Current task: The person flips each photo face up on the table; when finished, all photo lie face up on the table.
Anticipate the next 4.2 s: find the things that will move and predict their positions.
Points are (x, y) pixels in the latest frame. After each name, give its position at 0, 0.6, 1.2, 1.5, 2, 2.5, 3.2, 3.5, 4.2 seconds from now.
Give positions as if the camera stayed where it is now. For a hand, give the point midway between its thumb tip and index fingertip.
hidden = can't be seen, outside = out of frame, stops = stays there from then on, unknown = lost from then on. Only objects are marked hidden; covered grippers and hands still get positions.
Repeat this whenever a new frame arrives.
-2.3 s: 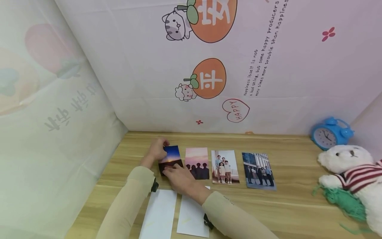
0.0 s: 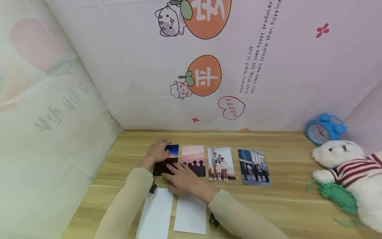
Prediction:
ramen bowl photo: (191, 208) (191, 208) (191, 208) (191, 210) (191, 209) (196, 208) (198, 200) stops
left hand: (174, 147) (197, 165) (201, 187) (202, 188) (207, 186) (206, 182) (197, 171) (194, 170) (192, 175)
right hand: (168, 181) (181, 207) (182, 225) (183, 223) (185, 223) (196, 225) (198, 210) (200, 203) (197, 212)

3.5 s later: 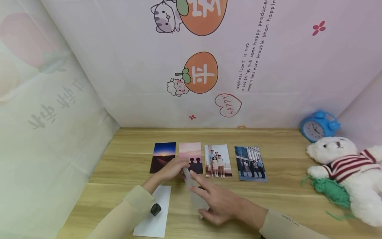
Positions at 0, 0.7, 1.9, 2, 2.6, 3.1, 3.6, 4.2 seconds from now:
ramen bowl photo: (196, 193) (194, 196) (189, 202) stops
left hand: (191, 168) (189, 172) (198, 179) (197, 180) (194, 178) (175, 172) (167, 180) (166, 188)
right hand: (197, 200) (194, 208) (184, 220) (184, 220) (179, 214) (163, 220) (155, 228) (155, 230)

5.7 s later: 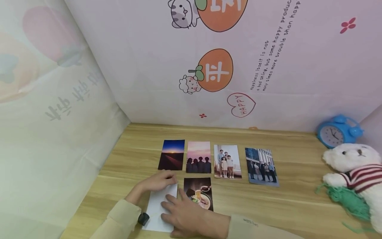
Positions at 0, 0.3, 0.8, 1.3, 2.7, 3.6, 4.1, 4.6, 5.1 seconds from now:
left hand: (180, 182) (178, 181) (176, 175) (171, 177) (162, 180) (168, 179) stops
right hand: (170, 227) (171, 228) (166, 226) (163, 226) (159, 217) (160, 221) (163, 222) (161, 223) (160, 223)

